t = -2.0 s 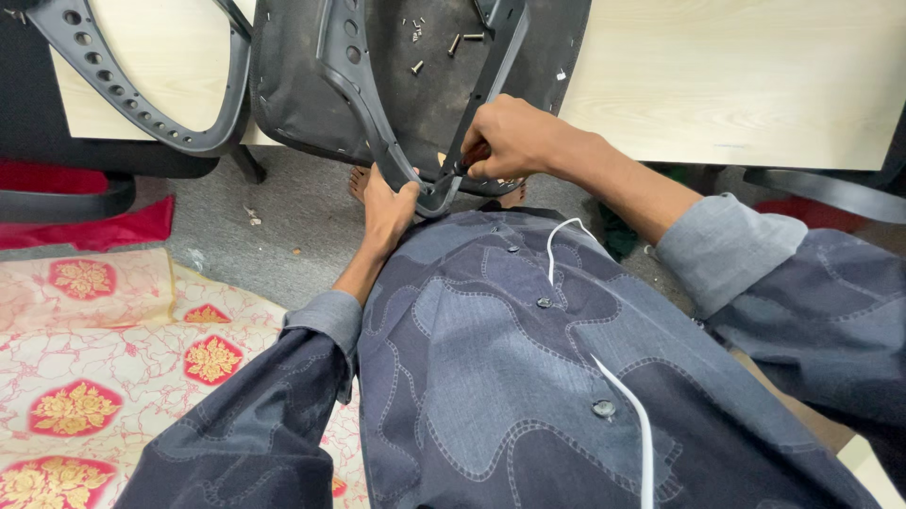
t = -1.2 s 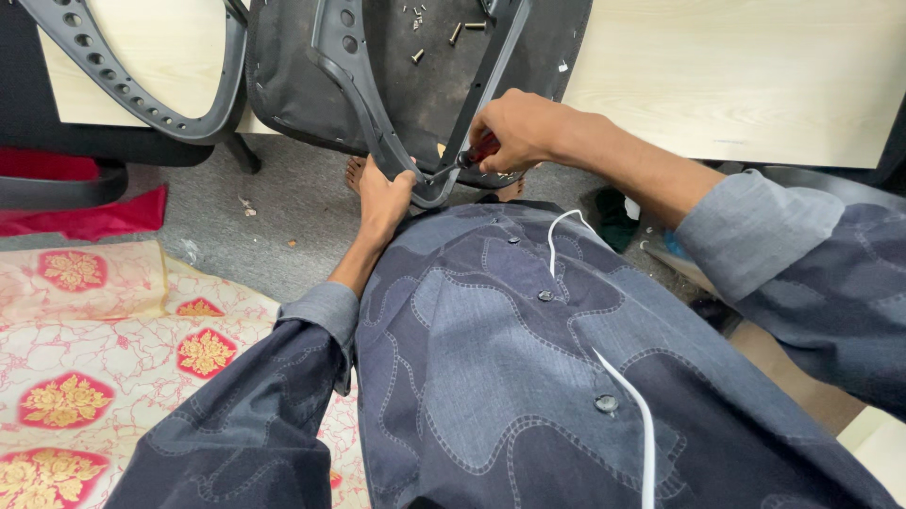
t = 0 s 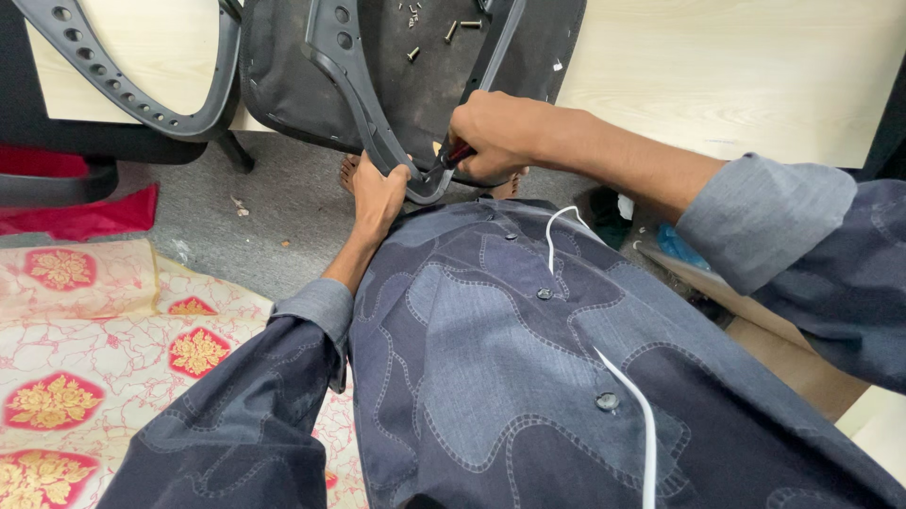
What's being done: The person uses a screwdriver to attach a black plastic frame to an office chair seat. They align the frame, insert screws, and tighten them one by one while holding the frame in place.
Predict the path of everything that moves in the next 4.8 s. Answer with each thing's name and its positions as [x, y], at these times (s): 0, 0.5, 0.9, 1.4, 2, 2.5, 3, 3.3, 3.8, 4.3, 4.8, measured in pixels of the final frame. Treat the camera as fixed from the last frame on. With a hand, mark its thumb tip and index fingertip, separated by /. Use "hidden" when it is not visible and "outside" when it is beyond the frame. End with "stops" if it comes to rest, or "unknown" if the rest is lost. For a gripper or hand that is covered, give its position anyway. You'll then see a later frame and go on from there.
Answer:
black plastic armrest frame: [350, 73] [350, 74] [353, 72] outside stops
red and black screwdriver: [450, 157] [463, 153] [488, 135] [517, 139] [558, 143] [558, 137] [555, 135] [554, 133] [583, 106] [546, 164] [521, 159]
left hand: [402, 170]/[397, 154] [404, 168]/[397, 156] [408, 175]/[406, 166] [437, 135]/[430, 154] [415, 30]/[414, 18] [419, 25]/[416, 19] [417, 24]/[415, 26] [416, 40]/[419, 18] [470, 47]/[473, 40] [480, 118]/[484, 99] [438, 108]/[430, 78]
right hand: [471, 162]/[459, 152] [465, 168]/[471, 139] [501, 147]/[500, 126] [527, 149]/[530, 137] [566, 154]/[567, 144] [568, 148]/[569, 137] [563, 145]/[565, 134] [559, 145]/[562, 134] [596, 118]/[591, 111] [562, 183]/[554, 168] [547, 177]/[535, 161]

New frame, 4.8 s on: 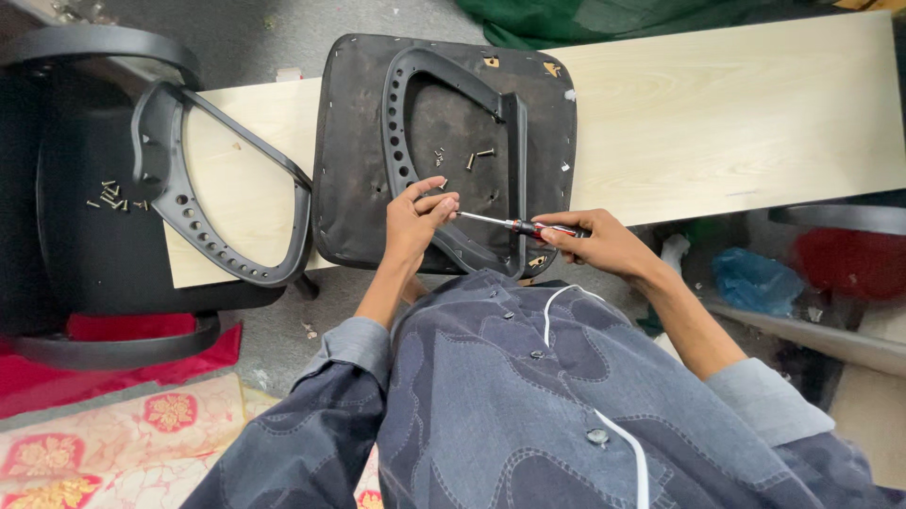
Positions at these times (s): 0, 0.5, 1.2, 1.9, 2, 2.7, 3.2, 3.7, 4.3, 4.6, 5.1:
black plastic armrest frame: [396, 156] [396, 156] [396, 156] [396, 156] [396, 156] [383, 158] [398, 164] [405, 161] [429, 175] [436, 174] [414, 179]
red and black screwdriver: [521, 226] [509, 224] [507, 224] [510, 226] [511, 226] [536, 221] [538, 223] [534, 222] [530, 227] [533, 228] [486, 227]
small screw: [457, 213] [440, 207] [440, 194] [445, 209] [446, 207] [468, 185] [475, 189] [478, 195] [482, 211] [488, 209] [440, 215]
left hand: [450, 199]/[442, 178] [433, 203]/[402, 180] [430, 194]/[410, 172] [437, 206]/[431, 185] [439, 204]/[432, 183] [401, 220]/[366, 214] [402, 214]/[398, 205] [409, 211]/[413, 211] [435, 227]/[434, 225] [439, 220]/[435, 218] [420, 233]/[410, 223]
right hand: [544, 237]/[535, 227] [534, 234]/[522, 222] [530, 237]/[520, 225] [530, 251]/[522, 221] [530, 252]/[521, 222] [551, 244]/[548, 220] [549, 245]/[548, 224] [547, 241]/[548, 222] [540, 239]/[543, 223] [543, 240]/[548, 225] [497, 239]/[498, 220]

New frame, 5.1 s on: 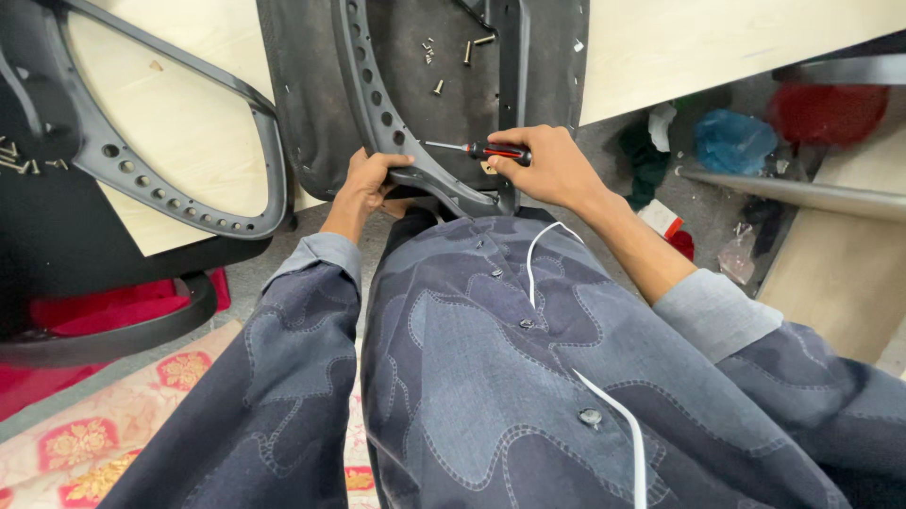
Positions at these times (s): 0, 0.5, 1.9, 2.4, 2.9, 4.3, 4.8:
black plastic armrest frame: [381, 109] [368, 102] [353, 97] [349, 94] [345, 90] [334, 80] [330, 78]
red and black screwdriver: [480, 150] [454, 133] [438, 126] [431, 117] [425, 109] [419, 114] [416, 116]
small screw: [423, 143] [399, 132] [384, 130] [378, 127] [376, 126] [369, 125] [365, 125]
left hand: [407, 159]/[393, 147] [400, 166]/[388, 153] [389, 164]/[375, 152] [386, 162]/[372, 151] [383, 162]/[369, 148] [376, 166]/[360, 150] [373, 164]/[358, 150]
right hand: [495, 163]/[493, 138] [469, 141]/[469, 119] [464, 147]/[461, 112] [431, 95]/[457, 97] [440, 101]/[456, 99] [433, 141]/[414, 81] [420, 100]/[432, 116]

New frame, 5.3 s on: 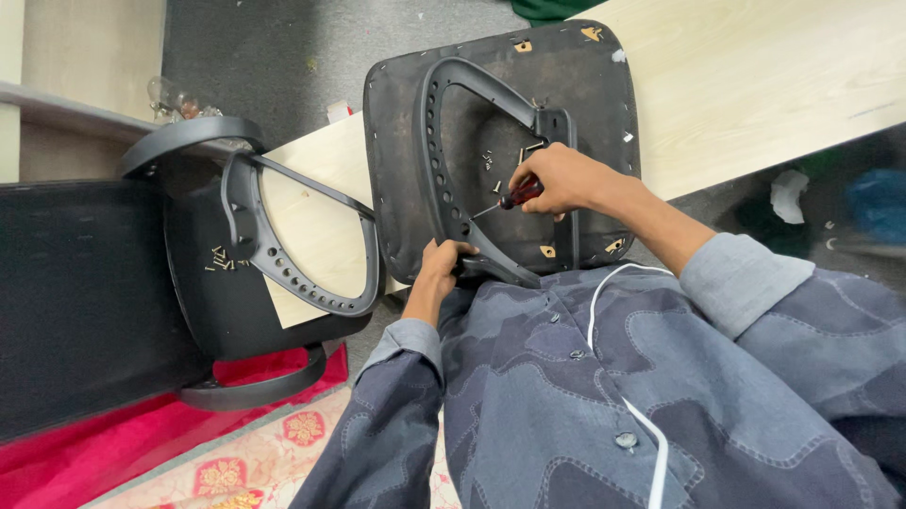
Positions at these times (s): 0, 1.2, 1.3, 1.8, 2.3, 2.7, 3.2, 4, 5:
right hand: [527, 208]/[517, 189] [518, 215]/[520, 195] [525, 218]/[505, 188] [511, 205]/[525, 210] [517, 211]/[510, 197] [519, 215]/[512, 189] [508, 214]/[514, 213] [512, 211]/[506, 207] [514, 213]/[496, 193]

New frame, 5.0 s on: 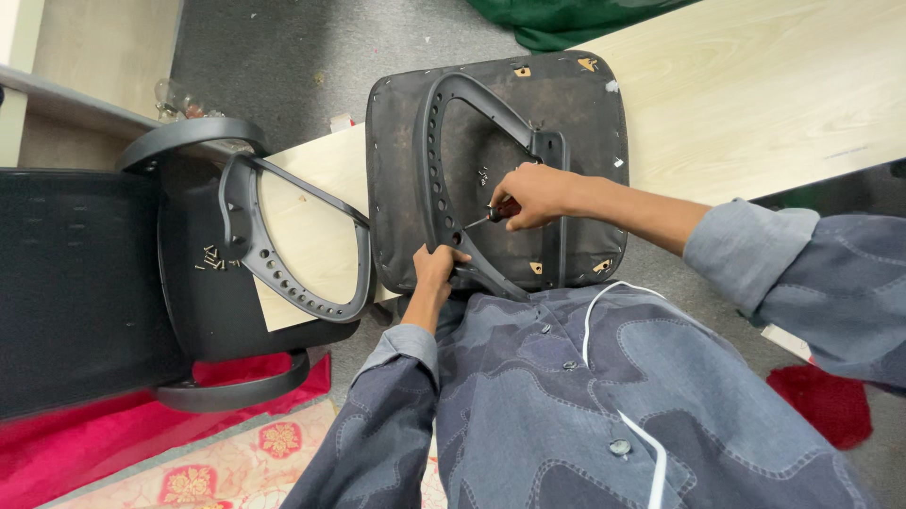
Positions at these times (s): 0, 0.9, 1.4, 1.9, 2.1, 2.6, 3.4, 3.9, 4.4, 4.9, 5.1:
black plastic armrest frame: [437, 194] [440, 189] [437, 178] [407, 171] [404, 183] [410, 190] [420, 183] [428, 177] stops
red and black screwdriver: [497, 213] [502, 209] [516, 202] [503, 172] [507, 181] [531, 192] [571, 213] [582, 222] stops
small screw: [464, 228] [467, 225] [471, 218] [450, 207] [453, 218] [460, 230] [477, 230] [487, 230] stops
left hand: [460, 257]/[454, 245] [461, 251]/[457, 242] [467, 247]/[461, 239] [454, 240]/[444, 232] [456, 255]/[445, 247] [472, 278]/[461, 266] [485, 283]/[474, 267] [491, 283]/[479, 264] stops
right hand: [513, 226]/[496, 206] [529, 219]/[503, 207] [527, 214]/[522, 196] [519, 183]/[507, 158] [518, 176]/[520, 164] [558, 194]/[553, 155] [589, 245]/[569, 191] [608, 200]/[613, 238] [614, 243]/[607, 213] [622, 241]/[594, 207] [608, 241]/[604, 213]

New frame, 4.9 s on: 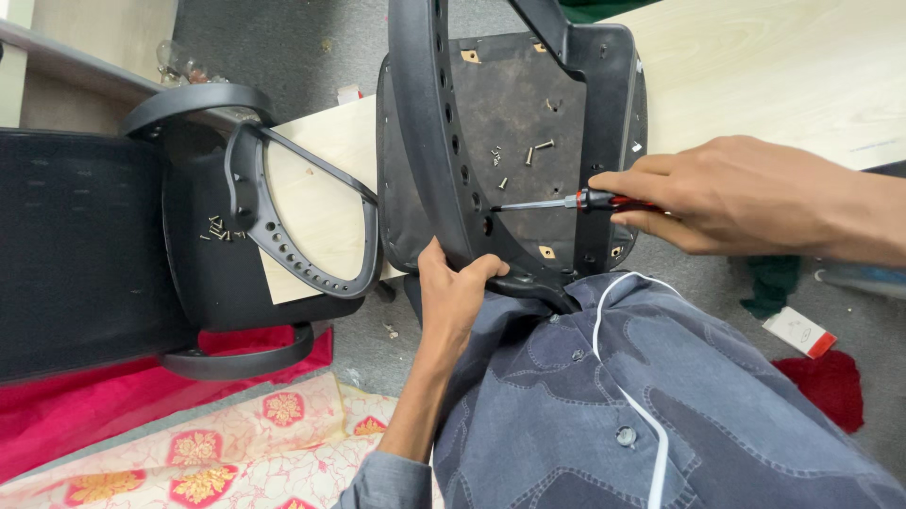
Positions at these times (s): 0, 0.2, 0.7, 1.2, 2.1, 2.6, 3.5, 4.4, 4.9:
black plastic armrest frame: [439, 147] [437, 147] [441, 144] [440, 142] [436, 147] [406, 115] [378, 103] stops
red and black screwdriver: [589, 199] [590, 204] [592, 198] [596, 197] [589, 202] [575, 180] [541, 159] [546, 172] [544, 178]
small screw: [497, 209] [495, 208] [498, 205] [498, 206] [495, 209] [472, 182] [436, 165] [443, 171] [442, 171]
left hand: [499, 264]/[487, 243] [497, 262]/[487, 241] [498, 260]/[486, 239] [500, 261]/[486, 240] [502, 257]/[488, 211] [477, 245]/[463, 178] [445, 228]/[431, 157] [447, 233]/[428, 161] [446, 234]/[423, 158]
right hand: [635, 227]/[607, 189] [620, 227]/[616, 197] [633, 225]/[593, 180] [616, 238]/[593, 181] [613, 235]/[583, 180] [592, 215]/[573, 161] [588, 190]/[552, 145] [576, 208]/[546, 158] [581, 209]/[570, 177]

